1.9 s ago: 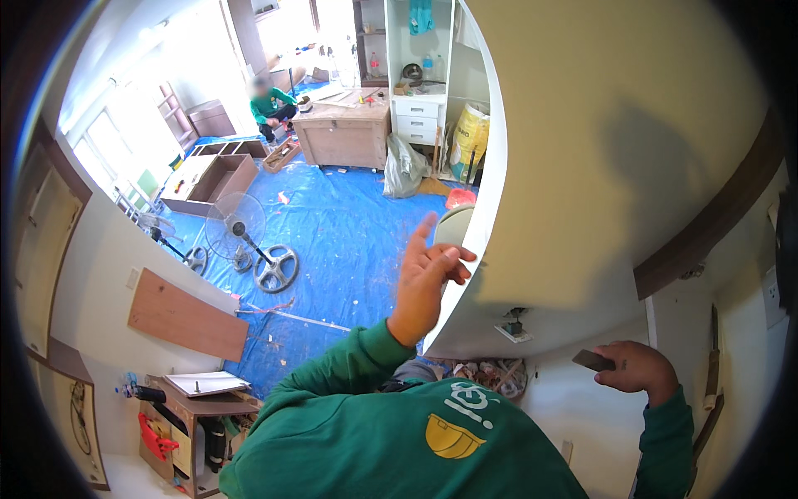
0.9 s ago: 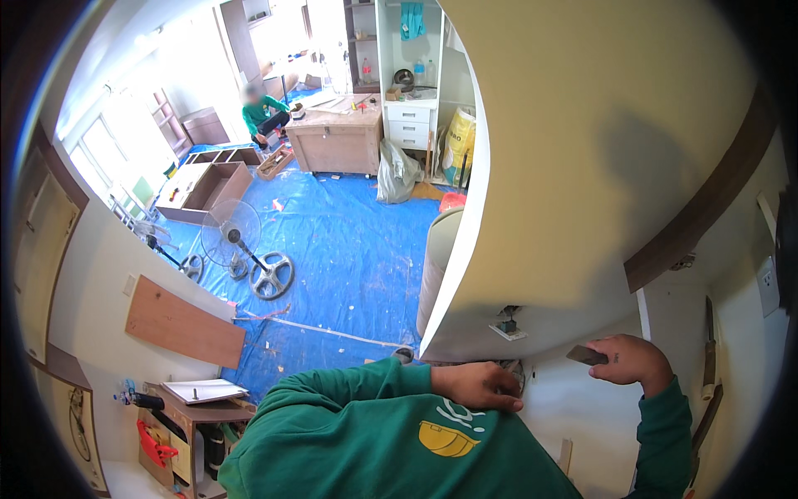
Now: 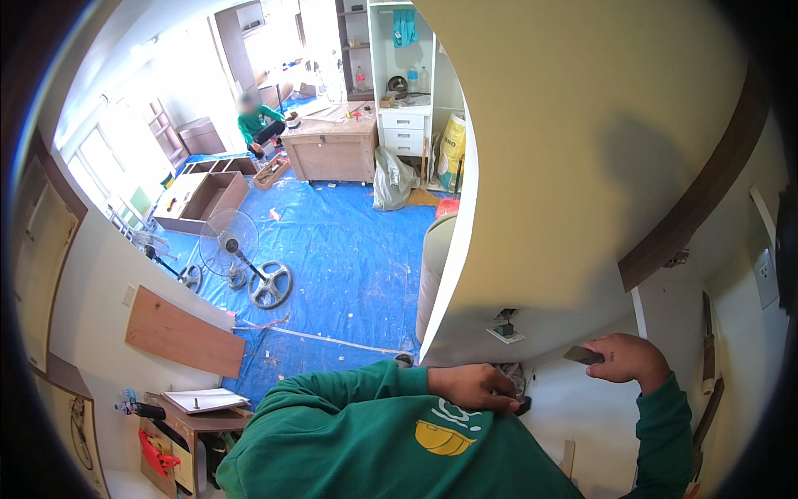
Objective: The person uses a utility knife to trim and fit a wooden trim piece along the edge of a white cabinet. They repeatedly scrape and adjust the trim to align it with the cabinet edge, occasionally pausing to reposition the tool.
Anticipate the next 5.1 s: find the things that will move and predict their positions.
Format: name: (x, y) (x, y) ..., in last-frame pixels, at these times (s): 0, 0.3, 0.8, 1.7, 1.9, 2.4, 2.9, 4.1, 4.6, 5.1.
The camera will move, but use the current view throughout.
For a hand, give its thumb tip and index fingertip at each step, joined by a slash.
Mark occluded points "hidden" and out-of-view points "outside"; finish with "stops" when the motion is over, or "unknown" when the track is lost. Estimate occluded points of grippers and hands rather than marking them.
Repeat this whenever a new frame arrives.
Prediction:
flat steel trimming blade with black grip: (586, 357) (587, 357) (586, 358) (586, 358) (586, 355) (574, 354) (573, 354) (660, 285) (652, 281) (633, 289)
left hand: (513, 407)/(511, 405) (513, 405)/(512, 403) (512, 406)/(510, 405) (531, 374)/(504, 394) (530, 370)/(512, 383) outside (653, 336)/(681, 313) (655, 202)/(645, 209) (657, 275)/(644, 280) (638, 272)/(625, 283)
right hand: (589, 374)/(584, 347) (590, 374)/(587, 353) (589, 374)/(590, 357) (589, 375)/(588, 356) (591, 374)/(588, 353) (578, 373)/(584, 360) (580, 372)/(583, 364) (649, 288)/(653, 273) (642, 289)/(649, 289) (624, 297)/(639, 292)

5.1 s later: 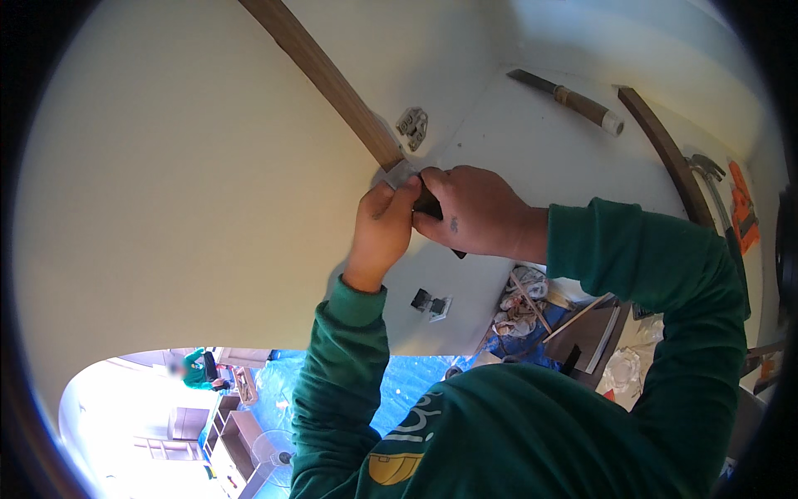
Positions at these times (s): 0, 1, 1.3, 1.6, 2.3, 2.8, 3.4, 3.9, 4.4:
flat steel trimming blade with black grip: (424, 197) (430, 191) (429, 188) stops
left hand: (410, 181)/(418, 199) (414, 176)/(422, 187) (417, 175)/(421, 184) (420, 169)/(422, 179) (420, 171)/(417, 180) (415, 169)/(416, 182) (418, 161)/(411, 181) (416, 163)/(411, 181) (417, 165)/(409, 188)
right hand: (420, 218)/(431, 190) (421, 209)/(432, 186) (421, 206)/(430, 185) (423, 198)/(432, 175) (419, 201)/(432, 179) (422, 200)/(431, 174) (420, 192)/(432, 170) (421, 195)/(425, 172) (414, 198)/(425, 174)

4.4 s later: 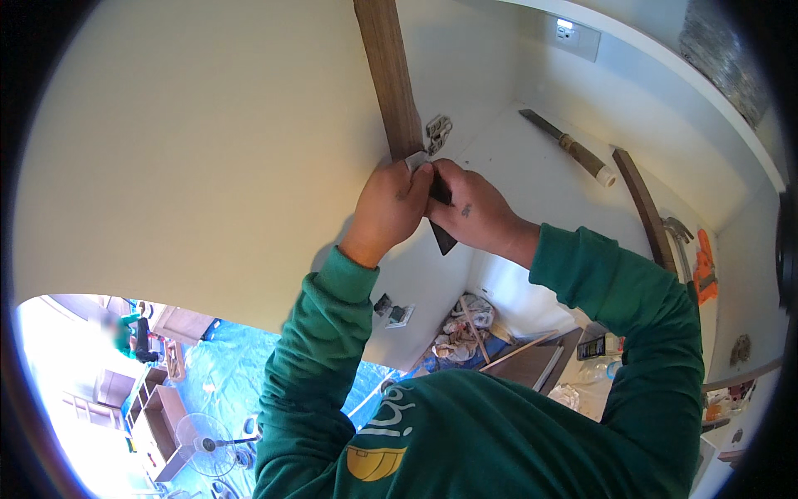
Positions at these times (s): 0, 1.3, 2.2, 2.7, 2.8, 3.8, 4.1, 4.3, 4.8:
left hand: (429, 169)/(413, 189) (431, 167)/(417, 176) (432, 159)/(415, 170) (423, 159)/(405, 180) (421, 158)/(403, 181) (422, 154)/(405, 169) (420, 152)/(401, 172) (424, 148)/(404, 168) (422, 152)/(407, 168)
right hand: (419, 200)/(434, 180) (416, 194)/(436, 173) (417, 190)/(422, 170) (415, 204)/(432, 178) (414, 203)/(431, 179) (416, 191)/(427, 176) (415, 191)/(427, 173) (415, 189)/(425, 168) (418, 191)/(427, 165)

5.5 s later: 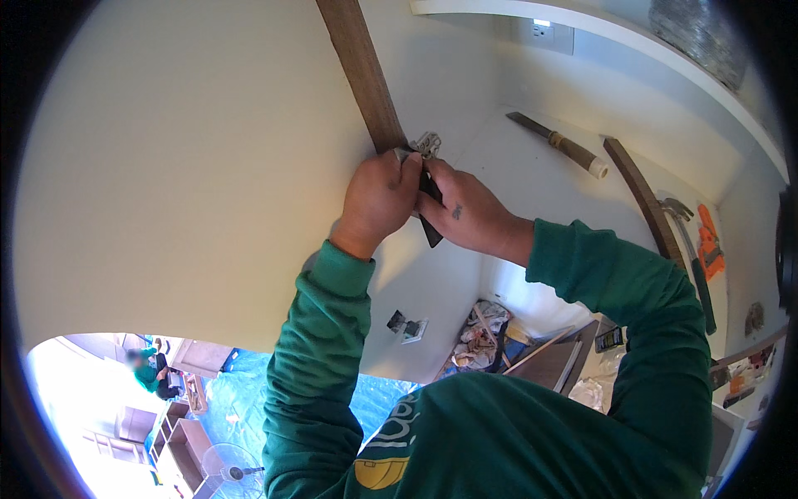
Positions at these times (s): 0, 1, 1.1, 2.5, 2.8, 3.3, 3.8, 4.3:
flat steel trimming blade with black grip: (426, 187) (421, 192) (422, 190) (420, 183) (424, 177) (419, 174) (421, 171) (420, 165)
left hand: (416, 158)/(402, 179) (412, 159)/(399, 178) (412, 158)/(399, 176) (410, 156)/(394, 174) (415, 147)/(399, 169) (408, 147)/(396, 164) (412, 141)/(398, 163) (409, 134)/(394, 153)
right hand: (415, 199)/(424, 173) (407, 203)/(423, 181) (406, 201)/(423, 179) (413, 191)/(423, 179) (414, 182)/(426, 170) (412, 181)/(423, 171) (412, 171)/(427, 165) (408, 167)/(423, 159)

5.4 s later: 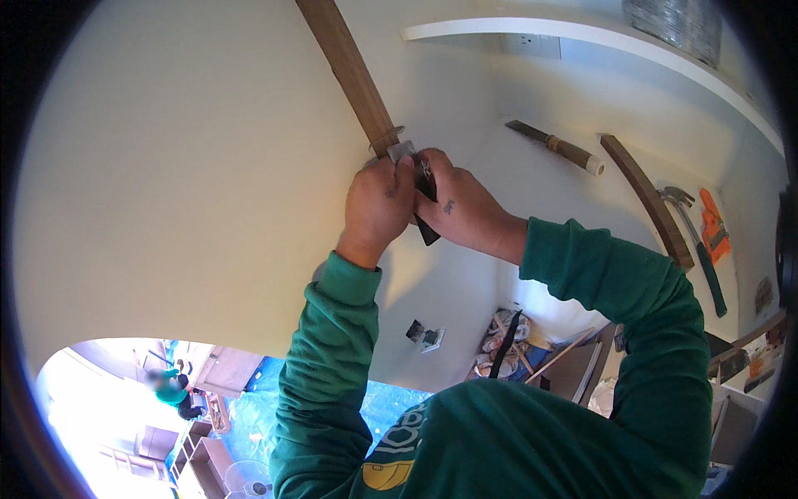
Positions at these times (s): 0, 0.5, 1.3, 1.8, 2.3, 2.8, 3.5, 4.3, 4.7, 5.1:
flat steel trimming blade with black grip: (423, 183) (422, 195) (413, 175) (416, 172) (418, 172) (423, 166) (413, 167) (426, 156) (424, 154) (429, 148)
left hand: (408, 161)/(400, 181) (407, 171)/(397, 191) (396, 150)/(395, 171) (404, 146)/(403, 156) (400, 143)/(399, 156) (406, 138)/(399, 152) (394, 138)/(395, 149) (401, 133)/(398, 145) (401, 127)/(396, 141) (406, 118)/(400, 135)
right hand: (412, 192)/(425, 166) (416, 207)/(415, 171) (406, 187)/(409, 154) (407, 182)/(412, 154) (409, 182)/(408, 149) (412, 174)/(416, 146) (405, 174)/(406, 145) (410, 160)/(412, 128) (408, 160)/(407, 128) (414, 150)/(412, 118)

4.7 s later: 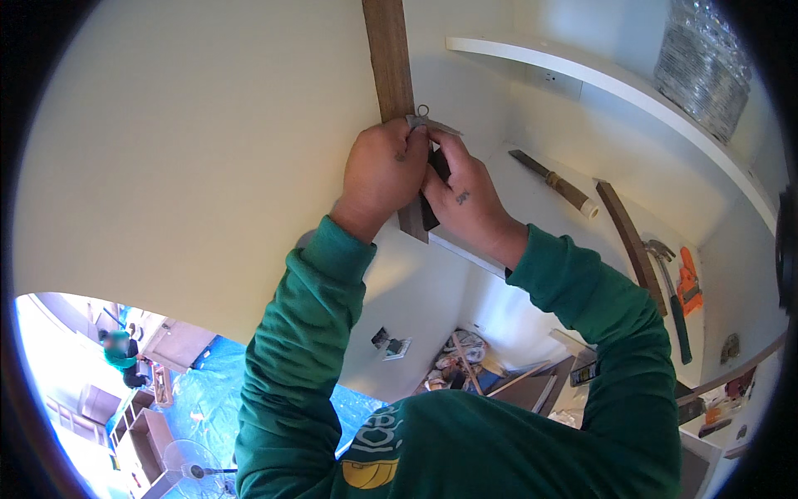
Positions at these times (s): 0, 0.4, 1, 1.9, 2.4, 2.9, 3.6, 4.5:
flat steel trimming blade with black grip: (435, 165) (441, 159) (444, 156) (441, 151) (440, 146) (439, 143) (439, 125) (413, 306)
left hand: (419, 132)/(409, 145) (426, 125)/(414, 140) (427, 120)/(415, 137) (423, 115)/(413, 133) (422, 109)/(413, 125) (421, 104)/(415, 117) (419, 91)/(410, 106) (357, 279)/(356, 260)
right hand: (418, 167)/(425, 135) (426, 158)/(432, 126) (429, 154)/(433, 123) (424, 150)/(428, 118) (424, 143)/(428, 112) (426, 139)/(431, 109) (422, 126)/(429, 94) (428, 323)/(417, 298)

